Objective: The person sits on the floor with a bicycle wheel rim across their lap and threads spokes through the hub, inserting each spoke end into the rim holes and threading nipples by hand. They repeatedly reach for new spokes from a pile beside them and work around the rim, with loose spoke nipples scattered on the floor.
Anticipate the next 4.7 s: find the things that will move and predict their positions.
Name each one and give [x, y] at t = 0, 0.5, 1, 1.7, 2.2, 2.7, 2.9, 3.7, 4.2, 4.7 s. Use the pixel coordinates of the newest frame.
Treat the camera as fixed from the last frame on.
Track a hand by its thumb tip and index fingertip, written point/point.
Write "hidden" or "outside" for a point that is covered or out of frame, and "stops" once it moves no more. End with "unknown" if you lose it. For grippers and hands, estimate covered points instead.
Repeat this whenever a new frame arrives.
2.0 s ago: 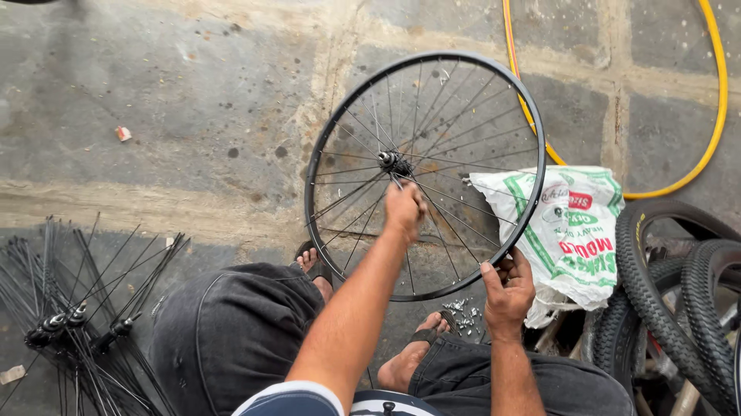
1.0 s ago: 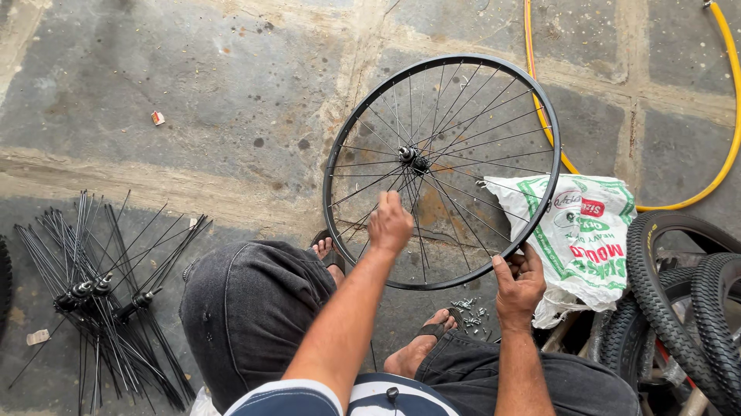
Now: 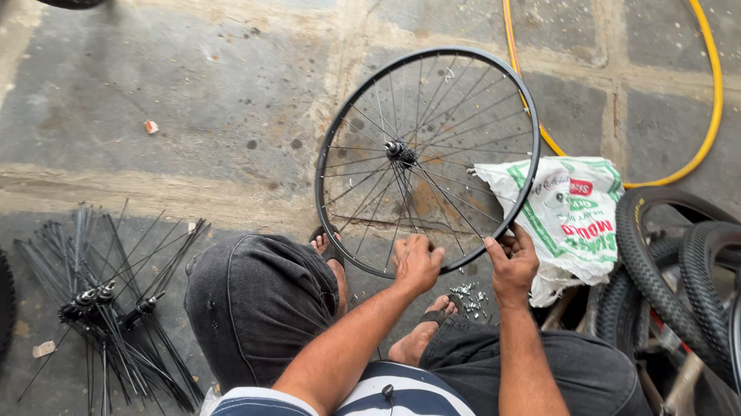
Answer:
black spoked bicycle wheel: [426, 163] [417, 162] [406, 168] [407, 168] [407, 169] [407, 168] [406, 167] [406, 167] [402, 170] [402, 171]
left hand: [442, 251]/[431, 249] [461, 243]/[456, 240] [460, 237]/[451, 235] [460, 237]/[453, 236] [460, 238]/[453, 237] [460, 238]/[453, 237] [461, 237]/[453, 237] [465, 234]/[456, 223] [465, 227]/[452, 219] [465, 225]/[453, 216]
right hand: [488, 240]/[507, 219] [493, 293]/[491, 281] [483, 272]/[480, 264] [466, 258]/[469, 253] [462, 258]/[466, 255] [463, 257]/[467, 252] [464, 257]/[468, 251] [468, 246]/[472, 240] [466, 241]/[469, 234] [464, 241]/[466, 234]

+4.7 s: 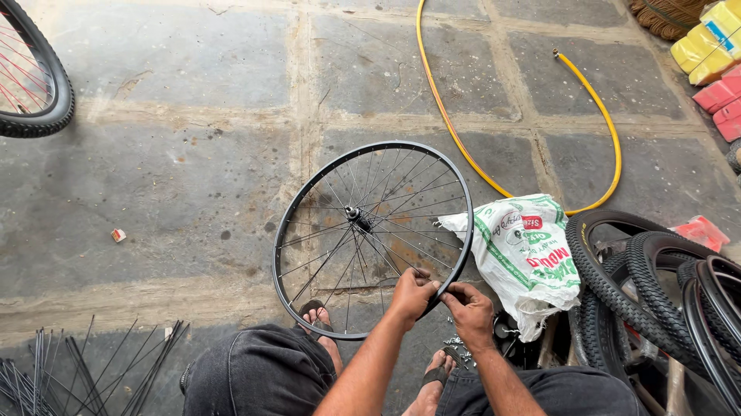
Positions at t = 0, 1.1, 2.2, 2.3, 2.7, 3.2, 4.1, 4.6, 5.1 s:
left hand: [441, 280]/[428, 273] [441, 282]/[429, 276] [399, 289]/[394, 285] [405, 292]/[397, 292] [434, 313]/[426, 307] [434, 315]/[430, 309] [445, 309]/[440, 307] stops
right hand: [443, 295]/[443, 288] [443, 294]/[443, 287] [444, 286]/[449, 283] [450, 283]/[455, 279] [464, 291]/[467, 288] [441, 327]/[449, 327] [453, 330]/[463, 328] [454, 323]/[463, 324] [458, 327]/[462, 322]

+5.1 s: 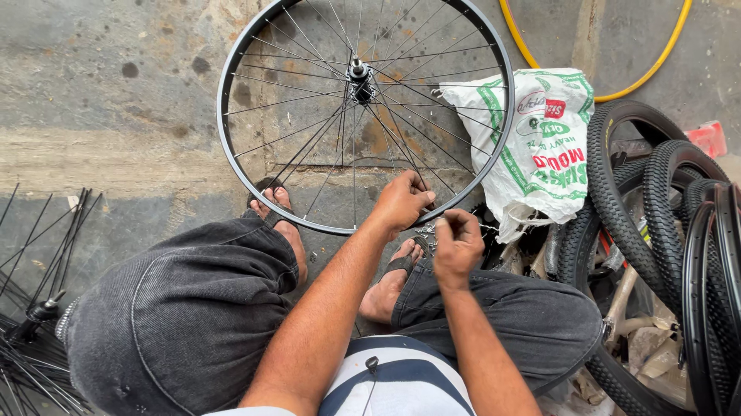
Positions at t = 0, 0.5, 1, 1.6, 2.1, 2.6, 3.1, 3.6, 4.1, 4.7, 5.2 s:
black spoked bicycle wheel: [365, 107] [366, 108] [365, 109] [367, 104] [368, 102] [364, 105] [393, 112] [401, 175] [403, 175] [398, 178] [397, 182]
left hand: [432, 195]/[426, 193] [432, 196]/[426, 194] [432, 197]/[426, 193] [429, 195]/[424, 193] [429, 193]/[424, 189] [429, 189]/[417, 185] [447, 191]/[441, 176] [491, 234]/[494, 223] [503, 230]/[506, 215] [506, 223]/[500, 220] [502, 233]/[498, 228]
right hand: [440, 220]/[447, 215] [441, 218]/[455, 219] [435, 217]/[448, 221] [435, 215]/[446, 215] [435, 215]/[441, 208] [437, 207]/[444, 205] [457, 201]/[464, 199] [508, 237]/[512, 230] [518, 232]/[521, 225] [515, 238]/[522, 228] [510, 249]/[516, 237]

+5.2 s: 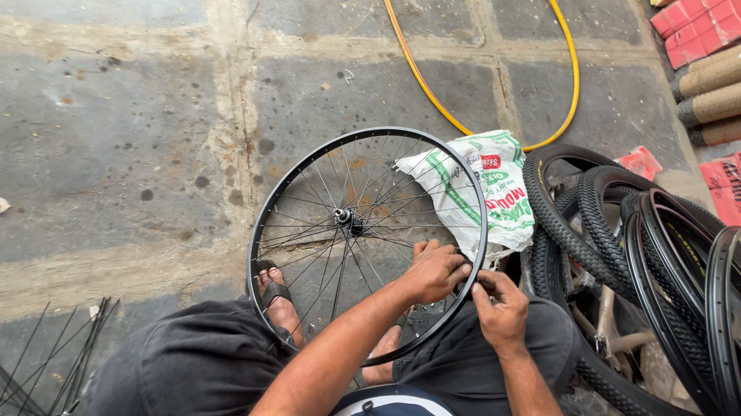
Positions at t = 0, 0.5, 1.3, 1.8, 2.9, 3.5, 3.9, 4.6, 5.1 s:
black spoked bicycle wheel: [367, 246] [373, 264] [374, 268] [371, 268] [370, 270] [372, 261] [375, 247] [379, 241] [379, 240]
left hand: [466, 272]/[464, 269] [468, 321]/[469, 317] [463, 326]/[470, 320] [462, 326]/[468, 323] [463, 330]/[468, 326] [468, 317]/[464, 316] [461, 306]/[459, 303] [449, 296]/[444, 295] [443, 294]/[435, 294]
right hand: [475, 284]/[476, 272] [474, 191]/[480, 181] [447, 177]/[438, 158] [425, 170]/[435, 155] [438, 178]/[434, 167] [460, 180]/[462, 173] [502, 242]/[496, 235] [519, 255]/[488, 236] [515, 256]/[486, 235]

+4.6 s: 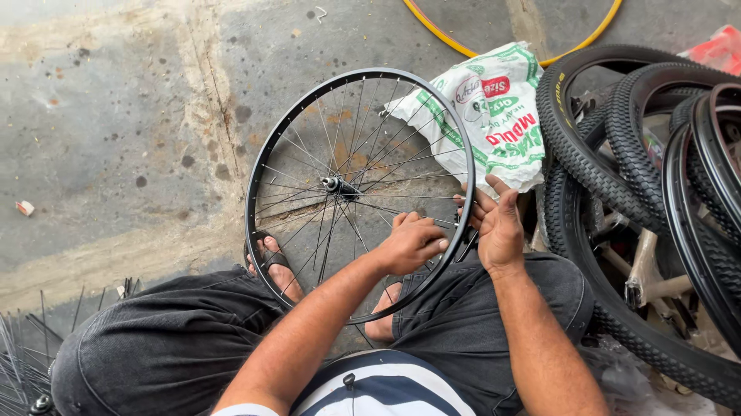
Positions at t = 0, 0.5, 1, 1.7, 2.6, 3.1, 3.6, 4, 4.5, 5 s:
black spoked bicycle wheel: [360, 196] [360, 195] [363, 190] [363, 188] [362, 188] [360, 189] [361, 189] [350, 178] [302, 175] [304, 177]
left hand: [445, 247]/[442, 246] [439, 245]/[432, 246] [454, 192]/[450, 193] [464, 190]/[459, 187] [339, 211]/[338, 210] [368, 182]/[366, 184] [389, 242]/[361, 225] [414, 254]/[409, 249] [386, 225]/[380, 225] [390, 228]/[387, 231]
right hand: [517, 195]/[488, 175] [512, 196]/[485, 174] [505, 201]/[479, 174] [504, 196]/[486, 174] [517, 187]/[493, 164] [517, 186]/[494, 161] [513, 188]/[490, 162] [435, 185]/[460, 147] [418, 194]/[424, 189] [409, 229]/[417, 223]

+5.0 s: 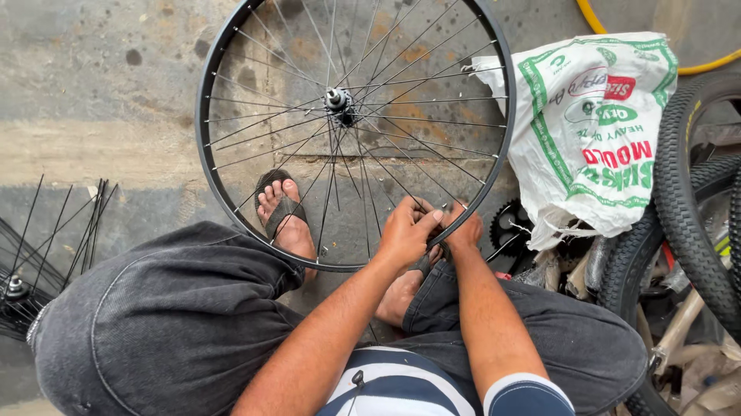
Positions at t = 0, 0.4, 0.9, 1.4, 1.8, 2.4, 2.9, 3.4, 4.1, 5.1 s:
left hand: [438, 214]/[431, 214] [438, 215]/[430, 214] [436, 213]/[430, 212] [439, 208]/[431, 207] [437, 203]/[428, 205] [437, 202]/[428, 203] [437, 203]/[428, 205] [434, 204]/[425, 206] [442, 205]/[424, 189] [441, 203]/[420, 184]
right hand: [442, 207]/[451, 202] [435, 205]/[440, 208] [431, 210]/[438, 206] [461, 208]/[465, 207] [450, 233]/[458, 228] [443, 230]/[450, 232] [445, 228]/[452, 230] [444, 226]/[451, 231] [444, 217]/[447, 208] [441, 220]/[445, 211]

